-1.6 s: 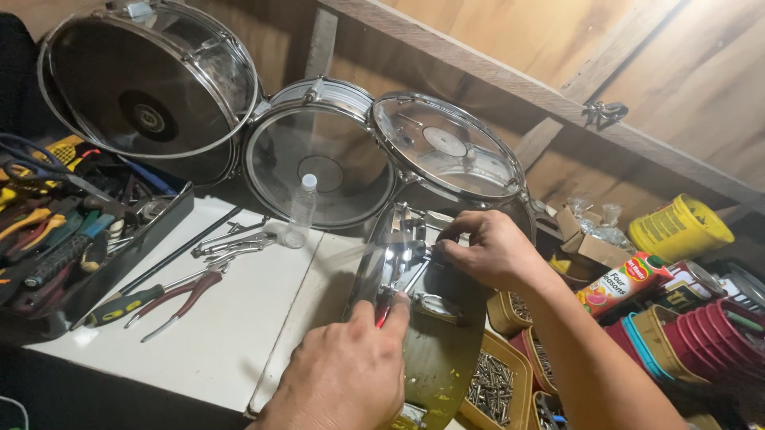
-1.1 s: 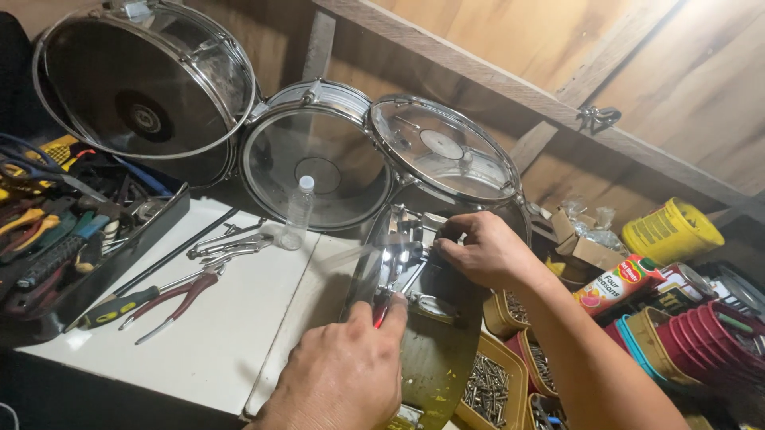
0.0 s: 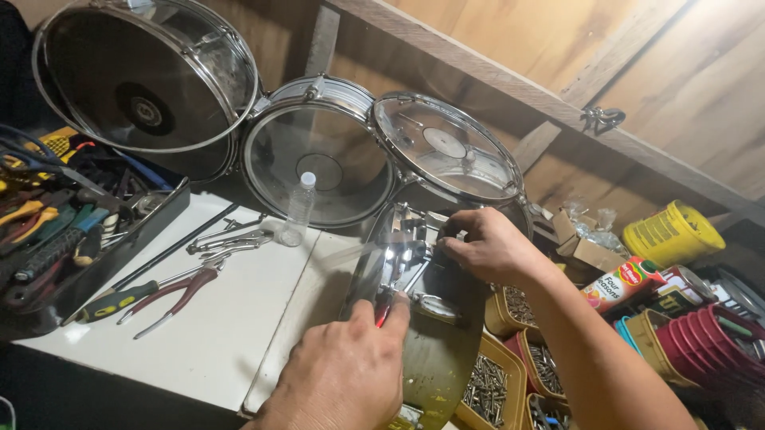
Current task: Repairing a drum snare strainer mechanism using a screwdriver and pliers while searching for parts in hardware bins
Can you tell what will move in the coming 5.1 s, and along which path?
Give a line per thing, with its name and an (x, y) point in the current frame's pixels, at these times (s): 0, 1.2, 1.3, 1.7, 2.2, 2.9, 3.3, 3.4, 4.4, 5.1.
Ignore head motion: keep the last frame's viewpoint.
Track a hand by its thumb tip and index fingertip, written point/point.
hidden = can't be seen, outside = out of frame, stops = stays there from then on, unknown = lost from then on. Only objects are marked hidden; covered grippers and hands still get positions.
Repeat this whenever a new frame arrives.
left hand: (385, 344)/(400, 297) (382, 349)/(401, 300) (382, 349)/(401, 300) (384, 347)/(401, 301) (380, 349)/(400, 301) (383, 346)/(398, 303) (386, 347)/(399, 306) (386, 350)/(401, 304) (387, 356)/(399, 305) (379, 360)/(398, 299)
right hand: (445, 240)/(442, 249) (447, 243)/(443, 251) (448, 244)/(443, 251) (437, 256)/(440, 254) (442, 254)/(438, 252) (446, 262)/(441, 255) (436, 257)/(437, 252) (438, 257)/(437, 254) (497, 231)/(491, 223) (491, 323)/(493, 315)

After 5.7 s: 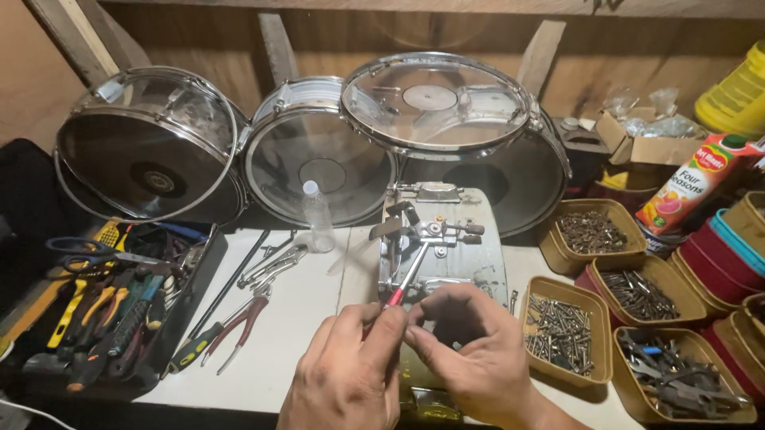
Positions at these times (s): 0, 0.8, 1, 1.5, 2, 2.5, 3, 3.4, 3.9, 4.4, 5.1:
red-handled screwdriver: (396, 299) (399, 298) (387, 322) (385, 328) stops
left hand: (395, 344)/(409, 309) (394, 328)/(397, 310) (392, 338)/(396, 329) (398, 240)/(396, 239) (419, 204)/(433, 213) (418, 204)/(431, 210) (431, 218)/(434, 227) (434, 222)/(434, 228) (435, 223)/(427, 233) (426, 225)/(433, 234) (427, 223)/(426, 230)
right hand: (405, 334)/(419, 313) (404, 361)/(394, 309) (402, 350)/(385, 311) (390, 368)/(367, 346) (386, 362)/(367, 343) (390, 357)/(367, 344) stops

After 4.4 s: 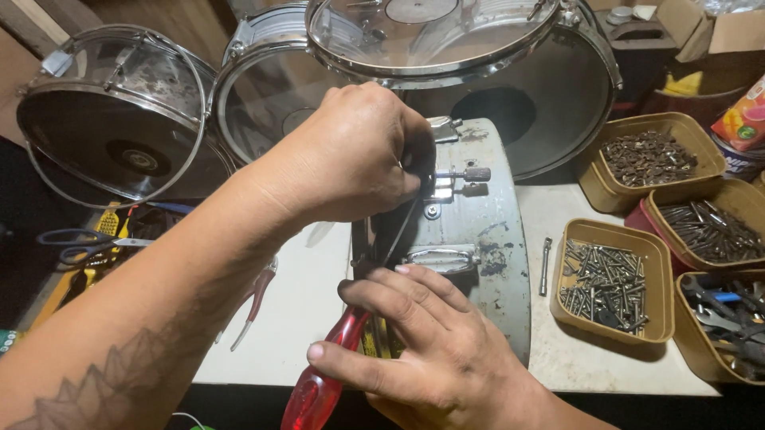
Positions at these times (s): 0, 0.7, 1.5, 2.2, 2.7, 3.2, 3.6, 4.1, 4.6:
left hand: (401, 173)/(413, 184) (404, 169)/(405, 180) (417, 175)/(418, 181) (414, 174)/(419, 174) (413, 170)/(418, 169) (416, 173)/(420, 160) (422, 175)/(438, 143) (418, 171)/(436, 131) (414, 161)/(435, 127)

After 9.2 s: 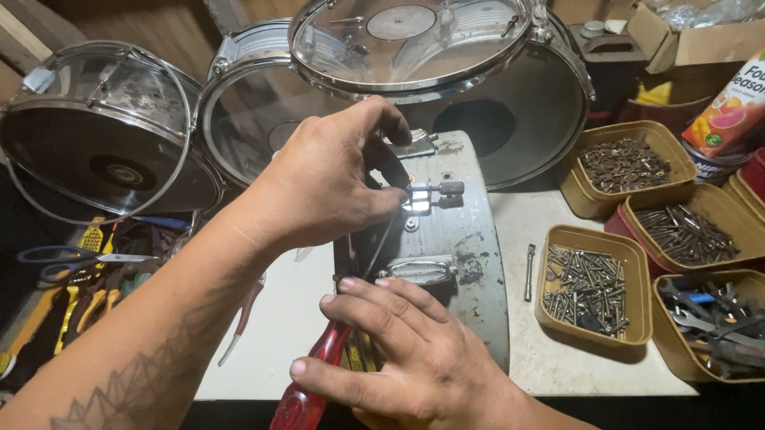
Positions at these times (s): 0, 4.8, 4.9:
red-handled screwdriver: (332, 343) (381, 313) (380, 333)
right hand: (345, 391)/(302, 367) (405, 359)/(365, 297) (414, 388)/(363, 325)

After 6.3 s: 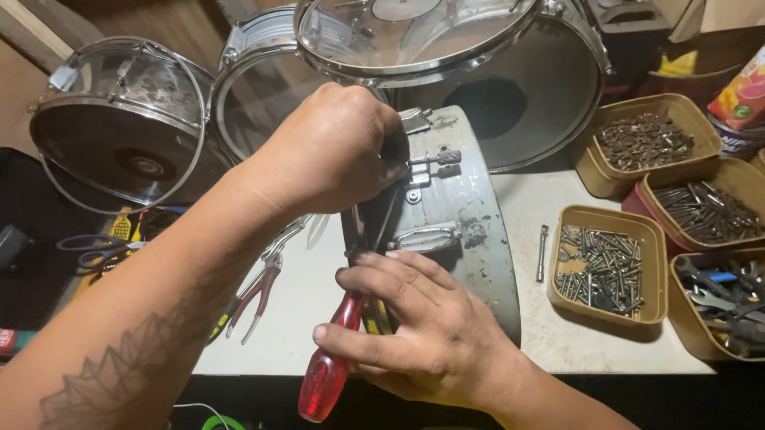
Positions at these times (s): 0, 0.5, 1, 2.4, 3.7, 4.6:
left hand: (399, 167)/(390, 166) (395, 167)/(397, 167) (391, 167)/(394, 155) (395, 168)/(407, 124) stops

